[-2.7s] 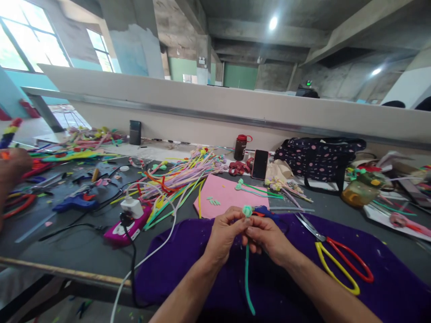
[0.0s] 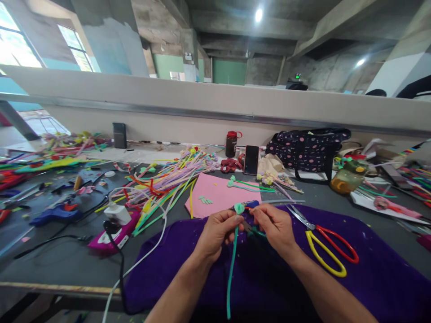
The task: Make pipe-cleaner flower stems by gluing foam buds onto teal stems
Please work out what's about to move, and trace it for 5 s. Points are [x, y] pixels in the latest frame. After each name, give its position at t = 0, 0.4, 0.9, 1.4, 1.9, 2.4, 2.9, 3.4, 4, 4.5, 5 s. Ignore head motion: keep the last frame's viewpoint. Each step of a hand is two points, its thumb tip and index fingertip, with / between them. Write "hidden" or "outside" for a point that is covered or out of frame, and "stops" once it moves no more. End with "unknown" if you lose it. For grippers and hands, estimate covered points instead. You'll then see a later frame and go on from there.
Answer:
teal pipe-cleaner stem with mint foam bud: [234, 251] [233, 251] [238, 249] [228, 249] [235, 247] [242, 248] [238, 247] [234, 247] [222, 251] [221, 257] [221, 256]
left hand: [241, 216]/[241, 225] [242, 219]/[244, 226] [239, 214]/[243, 223] [238, 215]/[241, 223] [237, 212]/[245, 214] [241, 217]/[242, 218] [238, 213]/[241, 216] [233, 210]/[238, 214] [241, 219]/[242, 227] [245, 228]/[240, 237] [245, 226]/[242, 235]
right hand: [257, 213]/[252, 217] [253, 211]/[248, 211] [251, 212]/[247, 211] [248, 215]/[245, 217] [239, 224]/[237, 228] [239, 223]/[243, 233] [236, 229]/[243, 239] [232, 244]/[239, 255] [244, 227]/[242, 212] [249, 238]/[244, 220] [248, 233]/[243, 220]

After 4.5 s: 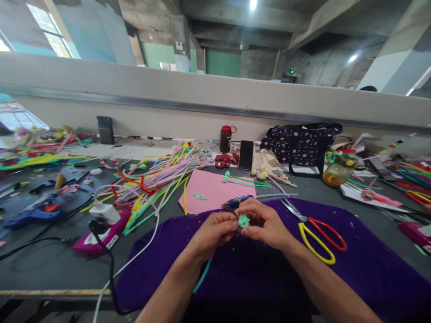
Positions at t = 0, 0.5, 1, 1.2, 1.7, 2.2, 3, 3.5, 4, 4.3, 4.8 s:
teal pipe-cleaner stem with mint foam bud: [214, 253] [214, 252] [215, 252] [215, 252] [218, 245] [219, 246] [180, 238] [177, 239] [180, 239] stops
left hand: [239, 224]/[234, 233] [239, 221]/[236, 230] [239, 221]/[235, 229] [241, 223]/[236, 228] [236, 215]/[240, 224] [240, 218]/[238, 230] [189, 204]/[191, 204] [181, 205]/[186, 204] [185, 206]/[190, 205] stops
right hand: [243, 234]/[238, 215] [242, 229]/[237, 216] [241, 227]/[237, 217] [242, 226]/[237, 217] [252, 207]/[245, 202] [243, 221]/[240, 207] [230, 204]/[228, 208] [202, 200]/[203, 199] [209, 191]/[205, 190] [208, 188]/[206, 188] [207, 185]/[203, 186]

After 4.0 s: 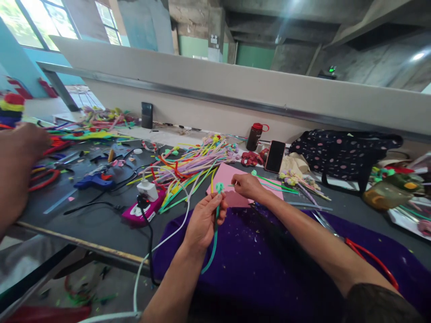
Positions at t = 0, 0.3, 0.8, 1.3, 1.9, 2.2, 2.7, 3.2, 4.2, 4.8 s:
teal pipe-cleaner stem with mint foam bud: [216, 228] [217, 229] [216, 229] [232, 232] [251, 228] [254, 233] [251, 233] stops
small mint foam petal: hidden hidden hidden [253, 207] [273, 205] [273, 209] [269, 211] [270, 212] [269, 211] [267, 209]
left hand: [223, 197]/[225, 197] [224, 197]/[226, 197] [224, 196]/[226, 197] [247, 206]/[248, 211] [269, 202]/[266, 206] [272, 209]/[268, 215] [268, 207]/[264, 216] [267, 208]/[265, 217] [266, 207]/[265, 218] [264, 205]/[263, 219]
right hand: [237, 185]/[233, 184] [236, 183]/[233, 182] [237, 180]/[233, 180] [257, 211]/[258, 214] [276, 209]/[276, 213] [275, 211]/[274, 214] [270, 213]/[270, 217] [272, 214]/[272, 217] [272, 212]/[270, 216] [270, 211]/[266, 209]

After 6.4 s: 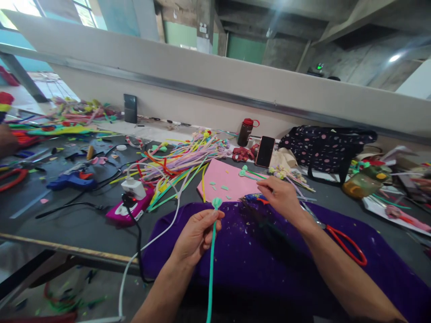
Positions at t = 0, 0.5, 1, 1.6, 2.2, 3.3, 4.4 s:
teal pipe-cleaner stem with mint foam bud: [212, 253] [247, 245] [246, 250] [249, 246] [250, 244] stops
blue hot glue gun: [258, 197] [258, 197] [269, 199] [286, 183] [295, 201] [278, 226] [277, 226]
left hand: [218, 213]/[222, 217] [251, 206]/[253, 210] [253, 211]/[254, 217] [248, 210]/[251, 213] [249, 212]/[250, 213] [247, 210]/[249, 213] [247, 210]/[247, 217]
right hand: [260, 187]/[256, 186] [297, 197]/[293, 198] [274, 194]/[271, 209] [288, 199]/[282, 195] [289, 225]/[280, 214] [275, 246]/[267, 241] [273, 247]/[266, 241]

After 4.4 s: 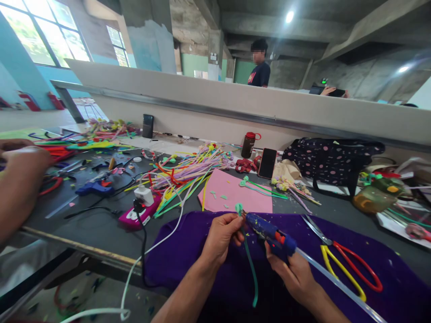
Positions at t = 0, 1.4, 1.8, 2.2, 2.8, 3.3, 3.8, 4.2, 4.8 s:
teal pipe-cleaner stem with mint foam bud: [247, 250] [247, 252] [246, 252] [246, 252] [246, 268] [244, 269] [241, 265] [240, 257] [251, 258]
blue hot glue gun: [273, 235] [274, 234] [275, 235] [278, 235] [269, 199] [265, 200] [261, 200] stops
small mint foam petal: [226, 206] [226, 206] [226, 206] [226, 206] [226, 206] [226, 206] [238, 207] [251, 208] [253, 227]
left hand: [245, 218]/[245, 226] [246, 220]/[246, 229] [246, 219]/[247, 228] [245, 219]/[247, 227] [256, 241]/[258, 251] [255, 242]/[257, 254] [251, 238]/[257, 249] [244, 224]/[250, 230] [254, 225]/[253, 233]
right hand: [271, 258]/[266, 253] [274, 257]/[267, 253] [274, 257]/[267, 253] [278, 255]/[271, 253] [266, 202]/[264, 206] [242, 204]/[240, 204] [225, 206]/[226, 208] [250, 212]/[250, 213] [259, 230]/[256, 232]

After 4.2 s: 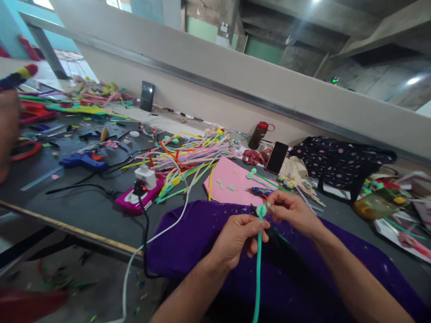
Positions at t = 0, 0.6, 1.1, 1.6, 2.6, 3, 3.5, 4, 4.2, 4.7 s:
teal pipe-cleaner stem with mint foam bud: [259, 257] [269, 259] [269, 262] [266, 266] [267, 265] [262, 265] stops
small mint foam petal: [268, 205] [272, 225] [270, 226] [272, 226] [272, 226] [276, 225] [275, 224] [274, 223] [273, 223] hidden
left hand: [265, 222]/[269, 229] [273, 224]/[269, 231] [272, 222]/[267, 234] [270, 221]/[267, 234] [270, 222]/[268, 236] [274, 228]/[268, 237] [274, 231]/[268, 240] stops
right hand: [269, 209]/[269, 209] [277, 229]/[274, 230] [277, 228]/[274, 230] [280, 227]/[274, 226] [277, 223]/[278, 230] [280, 221]/[281, 227] [280, 219]/[280, 228] [279, 220]/[278, 227] [278, 220]/[278, 227] [286, 217]/[287, 229]

